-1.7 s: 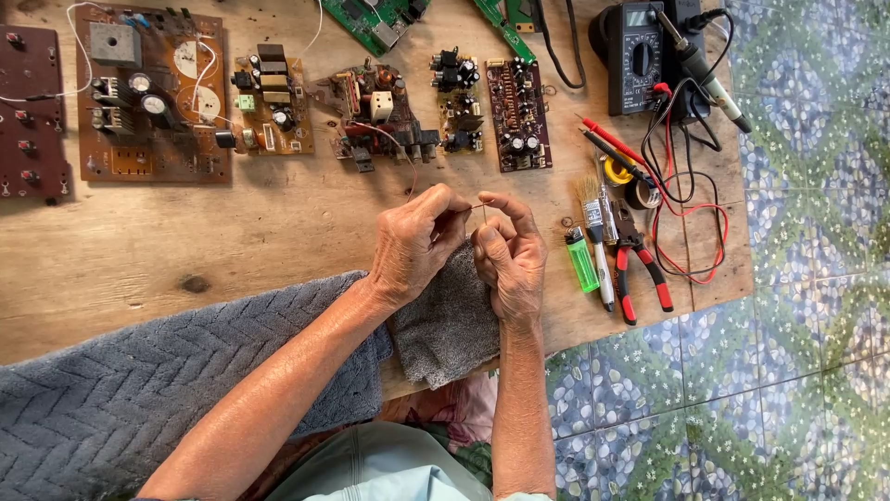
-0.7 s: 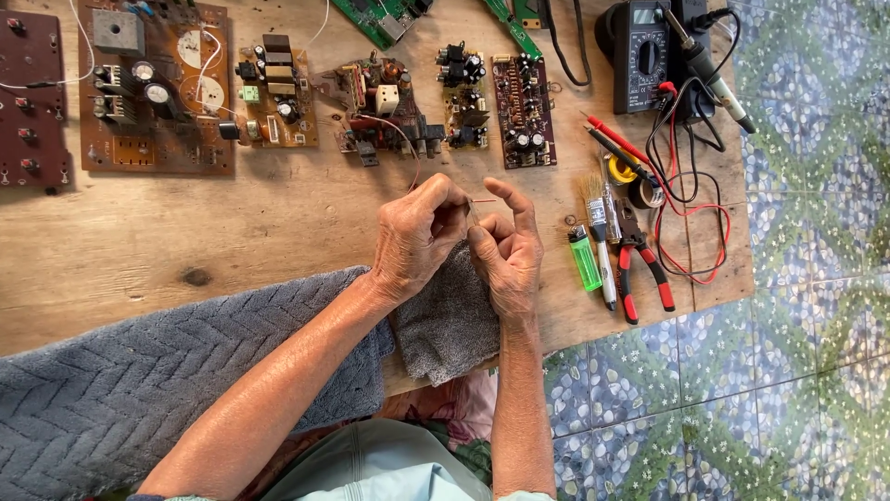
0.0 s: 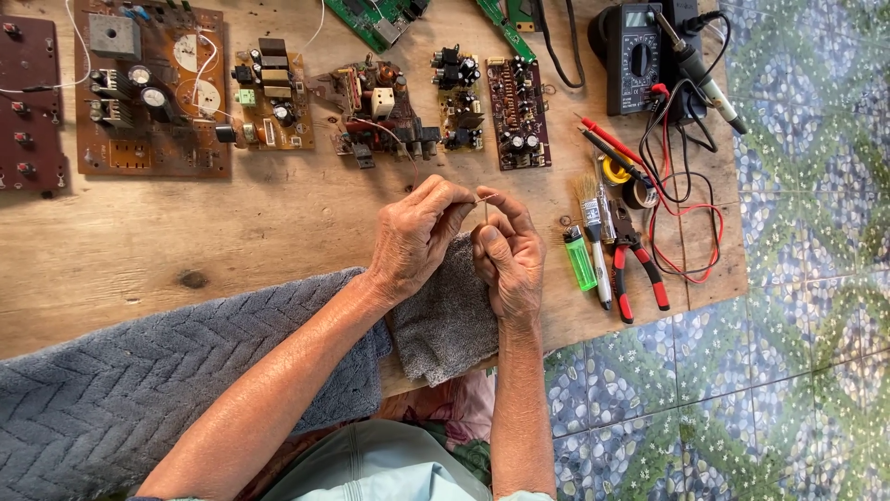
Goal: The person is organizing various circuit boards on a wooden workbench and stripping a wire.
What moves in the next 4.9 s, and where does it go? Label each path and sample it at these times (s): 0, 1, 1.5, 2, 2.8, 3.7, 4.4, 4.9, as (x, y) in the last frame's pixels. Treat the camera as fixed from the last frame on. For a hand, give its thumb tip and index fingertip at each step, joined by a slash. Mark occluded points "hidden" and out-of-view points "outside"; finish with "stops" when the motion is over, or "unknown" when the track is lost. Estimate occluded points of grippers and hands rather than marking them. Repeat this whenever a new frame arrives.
thin pinkish insulated wire: (400, 143) (401, 150) (403, 147) (396, 144) (399, 142) (389, 163) (387, 165) (393, 160)

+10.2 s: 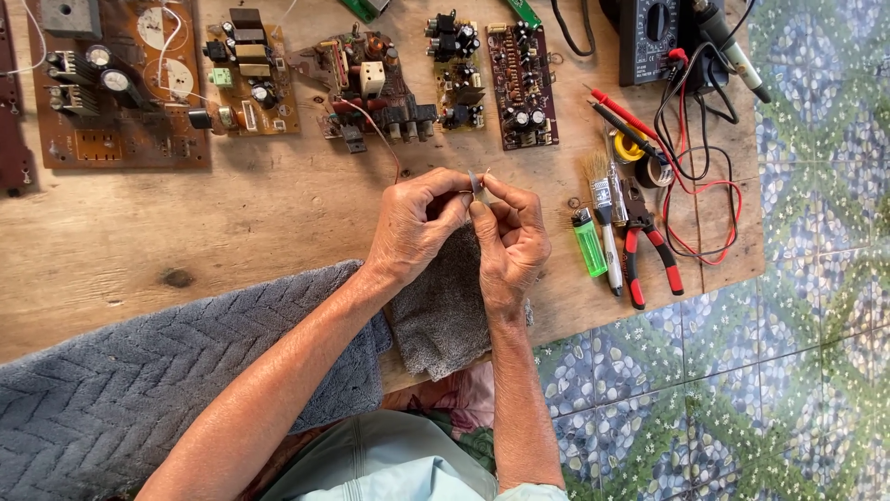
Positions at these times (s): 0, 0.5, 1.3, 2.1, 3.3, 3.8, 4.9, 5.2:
thin pinkish insulated wire: (394, 153) (391, 152) (369, 167) (386, 171) (400, 150) stops
small metal knife blade: (477, 189) (476, 189) (555, 214) (620, 335) (510, 225) hidden (485, 216) (485, 212)
left hand: (467, 194)/(480, 185) (466, 194)/(478, 191) (476, 198)/(486, 187) (478, 197)/(490, 189) (487, 204)/(490, 197) (484, 199)/(485, 199) (470, 204)/(476, 204) (471, 200)/(477, 200)
right hand: (474, 197)/(490, 175) (473, 197)/(486, 177) (558, 222)/(558, 204) (619, 333)/(622, 321) (511, 235)/(513, 204) (504, 229)/(506, 202) (488, 231)/(497, 191) (490, 226)/(497, 185)

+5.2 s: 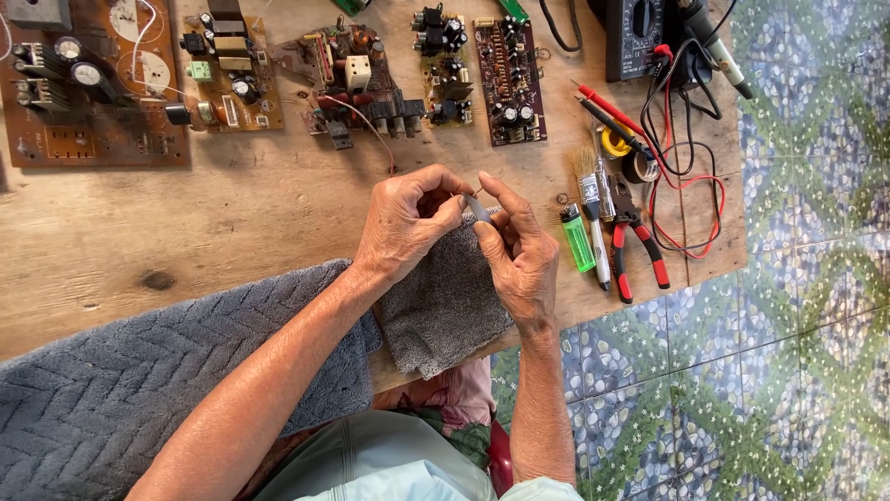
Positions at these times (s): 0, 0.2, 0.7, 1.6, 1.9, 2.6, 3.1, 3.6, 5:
small metal knife blade: (478, 210) (478, 209) (471, 202) (467, 200) (467, 198) (463, 194) (456, 188) (454, 188) (471, 191)
left hand: (463, 197)/(470, 198) (465, 195)/(470, 194) (461, 190)/(466, 189) (460, 188)/(463, 187) (461, 186)/(464, 185) (456, 183)/(461, 179) (451, 180)/(456, 173) (447, 183)/(453, 176) (454, 186)/(461, 173)
right hand: (483, 224)/(490, 183) (482, 222)/(490, 184) (473, 215)/(476, 183) (467, 210)/(467, 182) (470, 208)/(482, 173) (467, 208)/(477, 181) (454, 204)/(466, 173) (450, 204)/(460, 174) (469, 203)/(475, 181)

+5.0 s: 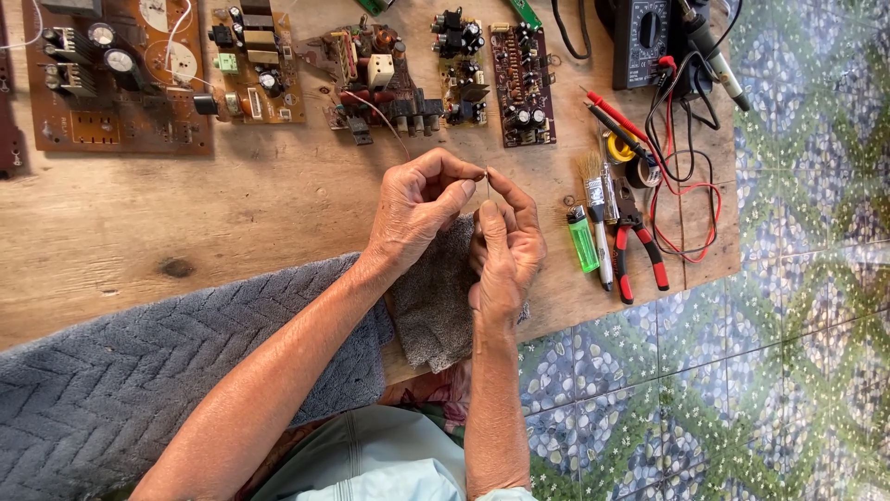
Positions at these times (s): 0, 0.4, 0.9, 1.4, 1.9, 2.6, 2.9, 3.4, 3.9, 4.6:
left hand: (472, 184)/(480, 171) (474, 185)/(480, 173) (483, 189)/(486, 180) (487, 188)/(492, 181) (483, 189)/(490, 184) (476, 192)/(489, 188) (482, 184)/(493, 180) (479, 191)/(484, 187) stops
right hand: (486, 201)/(492, 179) (489, 204)/(497, 179) (504, 208)/(503, 175) (502, 215)/(503, 189) (497, 206)/(502, 186) (494, 204)/(497, 186) (493, 203)/(496, 182) (479, 204)/(492, 178) stops

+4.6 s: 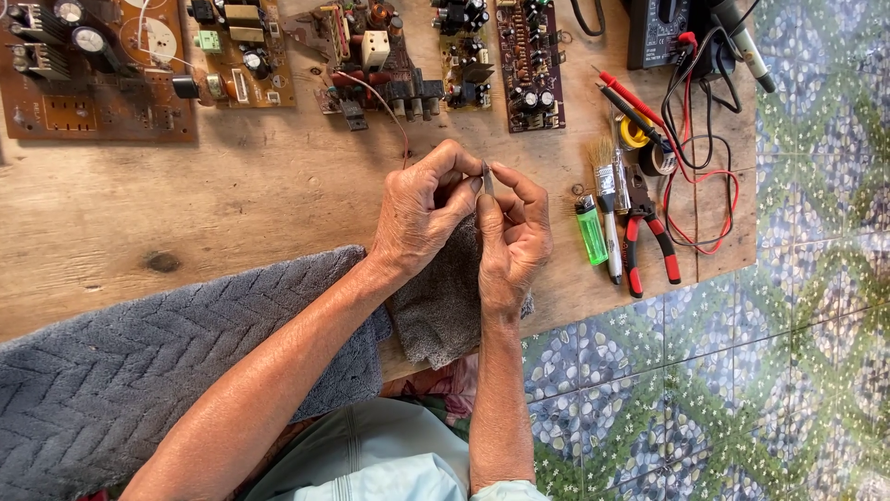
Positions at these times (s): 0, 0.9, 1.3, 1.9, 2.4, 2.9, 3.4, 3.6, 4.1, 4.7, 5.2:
thin pinkish insulated wire: (405, 138) (407, 139) (405, 138) (402, 141) (401, 144) (418, 138) (420, 146) (418, 147) (417, 151) (416, 151) (411, 147)
small metal knife blade: (487, 181) (486, 182) (481, 175) (498, 161) (611, 207) (623, 323) (627, 330) (631, 342) (628, 316) (643, 339) hidden
left hand: (477, 181)/(483, 176) (474, 182)/(483, 179) (472, 181)/(480, 178) (473, 182)/(482, 176) (478, 186)/(490, 180) (495, 183)/(511, 176) (491, 179)/(499, 171) (491, 179)/(498, 171) (491, 180)/(499, 173) (491, 180)/(496, 173) (485, 177)/(489, 171)
right hand: (484, 193)/(498, 170) (484, 191)/(498, 169) (479, 185)/(491, 163) (493, 172)/(506, 149) (609, 217)/(626, 192) (626, 333)/(630, 313) (627, 329)/(633, 312) (638, 335)/(644, 322) (606, 293)/(616, 288) (633, 319)/(633, 319) (659, 318)/(670, 310)

